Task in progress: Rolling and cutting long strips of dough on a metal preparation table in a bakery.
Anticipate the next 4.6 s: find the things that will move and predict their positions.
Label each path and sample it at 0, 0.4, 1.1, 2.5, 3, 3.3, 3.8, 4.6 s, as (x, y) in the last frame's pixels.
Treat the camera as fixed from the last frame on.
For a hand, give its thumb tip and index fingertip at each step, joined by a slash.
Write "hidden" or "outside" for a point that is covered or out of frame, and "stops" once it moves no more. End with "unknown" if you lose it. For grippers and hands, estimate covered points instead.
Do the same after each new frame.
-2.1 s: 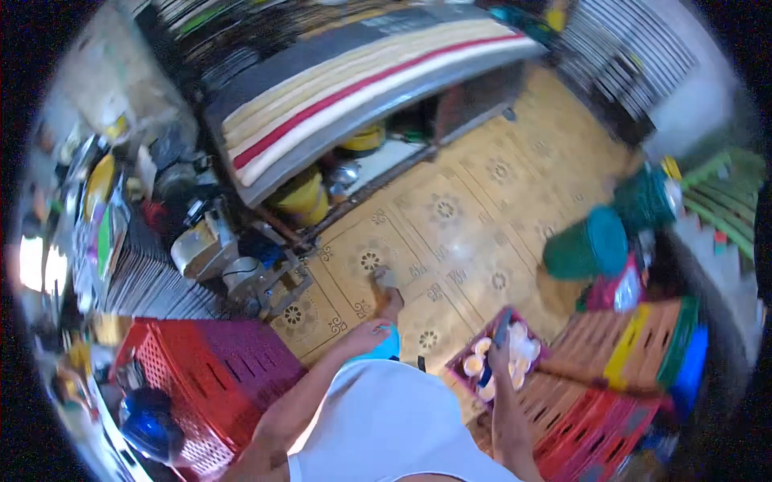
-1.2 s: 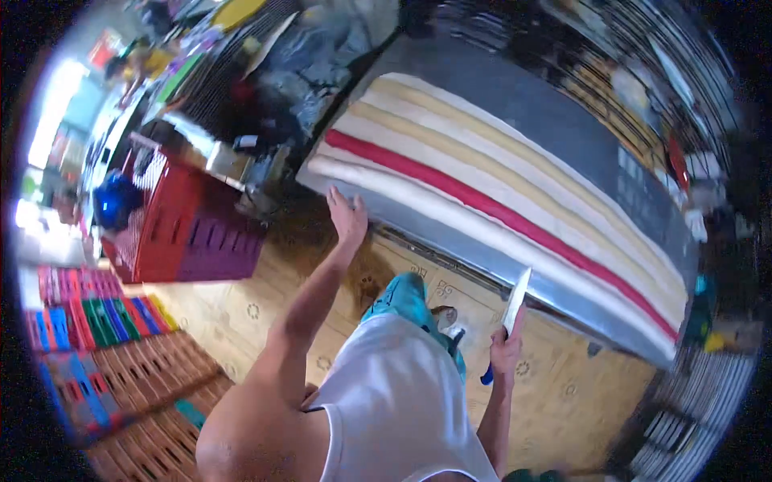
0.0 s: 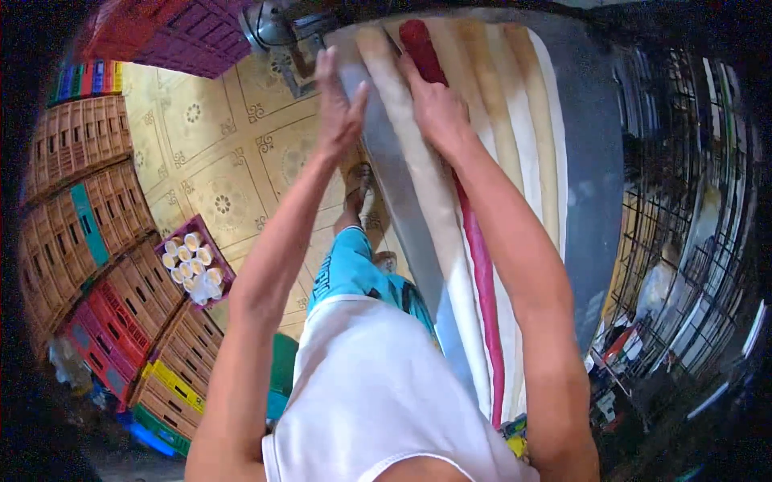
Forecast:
blue-handled knife: (405, 66) (461, 190) (488, 334) (486, 428) (534, 407) stops
long white dough roll: (434, 199) (434, 199) (434, 199) (434, 199) (434, 199) (486, 413) (483, 401) (479, 379)
left hand: (366, 89)/(333, 55) (299, 328)/(287, 320) (340, 362)/(333, 349) (398, 410)/(394, 403) (458, 421)/(470, 418) (471, 421)/(487, 417) (472, 428)/(475, 418) (478, 406)/(485, 393)
right hand: (427, 97)/(411, 55) (468, 226)/(462, 191) (494, 349)/(493, 335) (484, 434)/(489, 427) (525, 411)/(532, 408) (471, 430)/(483, 427) (469, 426)/(480, 423) (477, 408)/(489, 405)

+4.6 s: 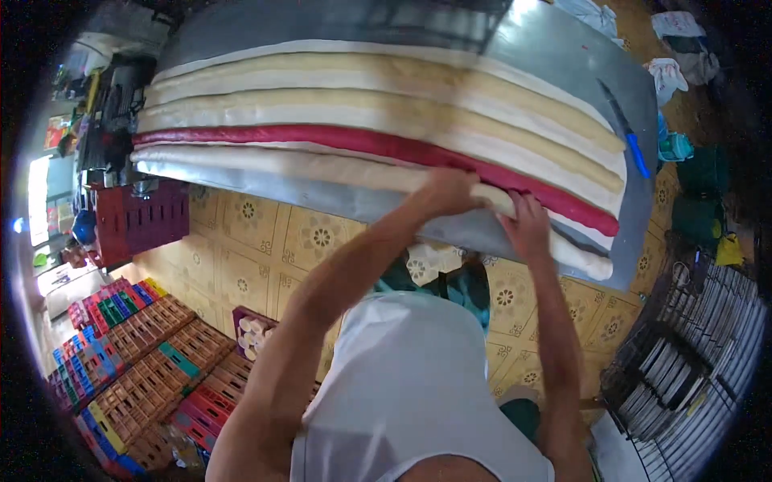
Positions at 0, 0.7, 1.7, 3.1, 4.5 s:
long white dough roll: (380, 176) (328, 169) (241, 165) (228, 173) (197, 163)
left hand: (480, 215)/(473, 188) (368, 190)/(368, 156) (281, 176)/(280, 162) (196, 181)/(197, 155) (161, 173)/(158, 153)
right hand: (499, 222)/(511, 197) (388, 203)/(395, 168) (299, 178)/(302, 153) (204, 191)/(208, 161) (165, 178)/(164, 159)

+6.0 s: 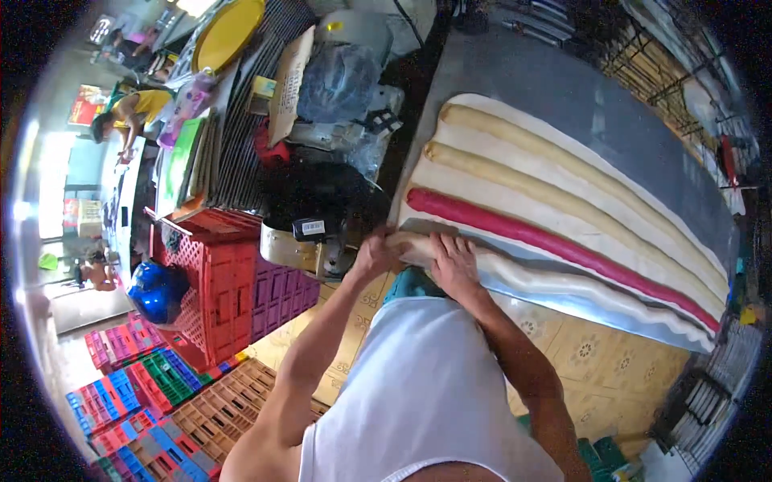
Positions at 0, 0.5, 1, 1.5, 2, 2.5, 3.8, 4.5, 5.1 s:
long red dough strip: (567, 248) (567, 248) (565, 239) (569, 244) (571, 246) (575, 248) (591, 256) (598, 256) (614, 263)
left hand: (408, 243)/(396, 227) (404, 245)/(397, 231) (409, 217)/(405, 197) (411, 201)/(407, 183) (411, 191)/(408, 172) (411, 197)/(421, 168) (451, 208)/(461, 173) (478, 219)/(490, 186) (488, 215)/(507, 186)
right hand: (432, 256)/(434, 229) (405, 221)/(400, 197) (419, 207)/(417, 189) (427, 206)/(429, 185) (424, 199)/(423, 175) (432, 195)/(430, 177) (465, 206)/(468, 185) (483, 215)/(485, 198) (501, 221)/(515, 197)

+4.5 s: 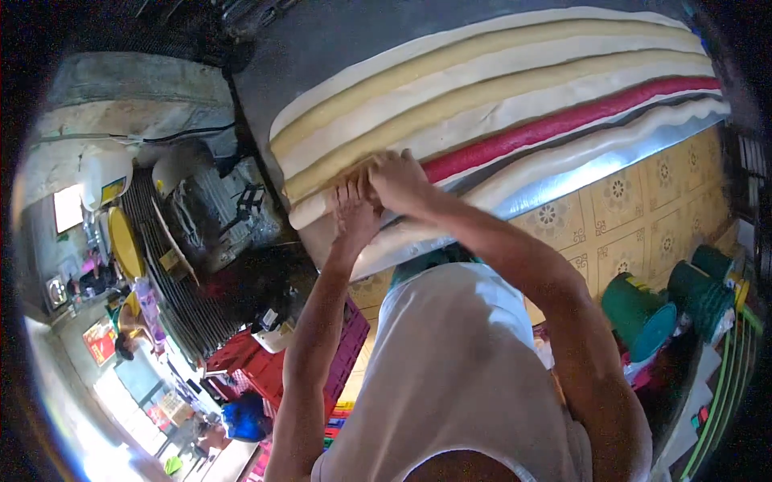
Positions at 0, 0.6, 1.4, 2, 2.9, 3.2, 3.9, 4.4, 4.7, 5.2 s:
long red dough strip: (531, 133) (554, 125) (564, 125) (568, 119) (580, 119) (578, 119) (594, 112) (599, 112) stops
left hand: (385, 203)/(367, 170) (393, 190)/(385, 153) (417, 183)/(403, 146) (449, 169)/(439, 133) (466, 159)/(456, 122) (487, 157)/(477, 116) (502, 155)/(494, 115) (517, 148)/(505, 110) (526, 145)/(522, 108) (541, 132)/(536, 96)
right hand: (380, 200)/(373, 183) (401, 189)/(394, 160) (427, 168)/(416, 143) (455, 163)/(447, 144) (479, 154)/(472, 124) (494, 155)/(484, 134) (506, 135)/(496, 119) (527, 139)/(518, 123) (530, 134)/(518, 109) (546, 131)/(539, 105)

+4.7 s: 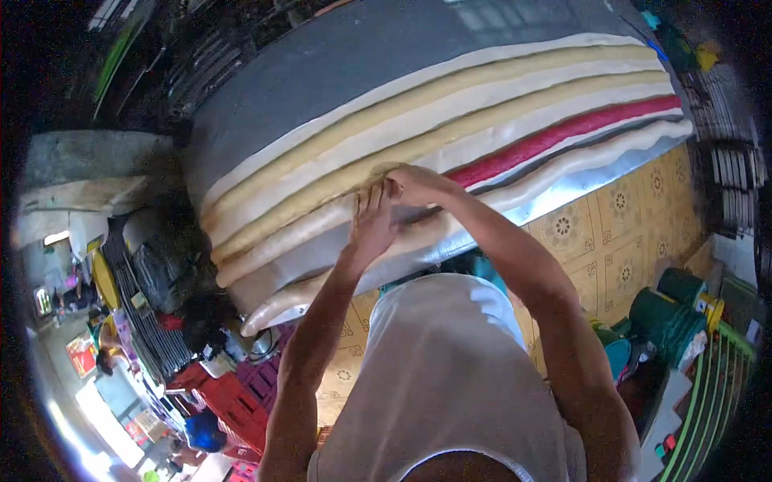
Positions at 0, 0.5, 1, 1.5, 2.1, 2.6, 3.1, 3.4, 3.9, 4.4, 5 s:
long red dough strip: (480, 171) (482, 169) (495, 160) (493, 162) (510, 154) (512, 152) (522, 147) (537, 140) (544, 137) (560, 130) (591, 117)
left hand: (393, 217)/(385, 182) (406, 203)/(397, 169) (420, 201)/(403, 166) (434, 195)/(422, 159) (453, 183)/(444, 154) (457, 180)/(442, 149) (468, 173)/(457, 145) (480, 170)/(472, 142) (496, 159)/(479, 127) (506, 154)/(497, 133) (524, 143)/(516, 120)
right hand: (395, 206)/(388, 181) (409, 202)/(404, 176) (427, 195)/(420, 165) (437, 184)/(432, 157) (460, 184)/(450, 165) (470, 173)/(459, 145) (481, 174)/(473, 144) (493, 162)/(481, 139) (505, 161)/(488, 133) (516, 145)/(504, 121) (533, 137)/(518, 120)

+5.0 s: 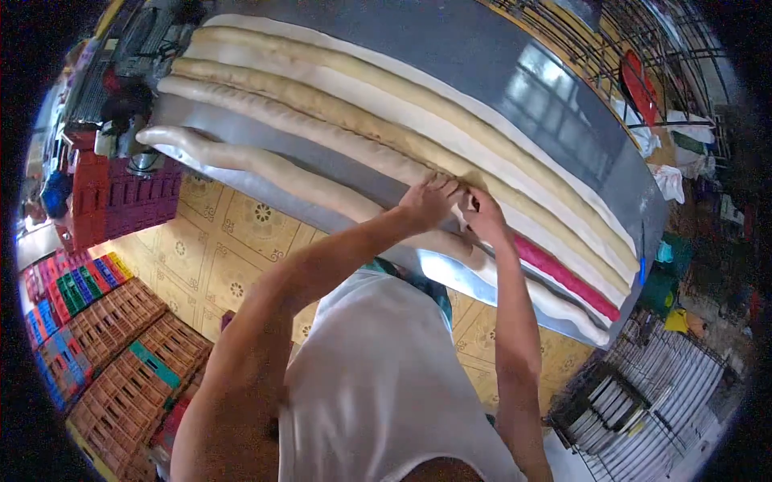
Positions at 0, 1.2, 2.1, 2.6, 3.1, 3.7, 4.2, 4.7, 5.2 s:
long red dough strip: (523, 249) (542, 263) (561, 275) (555, 273) (558, 276) (573, 286) (578, 292) (574, 289) (571, 284)
left hand: (449, 208)/(463, 186) (475, 226)/(488, 201) (485, 234)/(503, 209) (503, 243)/(519, 216) (520, 246)/(530, 222) (515, 251)/(529, 228) (533, 257)/(543, 239) stops
right hand: (462, 212)/(466, 190) (483, 219)/(487, 202) (496, 228)/(501, 199) (512, 239)/(520, 217) (518, 255)/(539, 228) (527, 244)/(531, 219) (534, 257)/(541, 234) (538, 269)/(551, 244) (548, 268)/(558, 248)

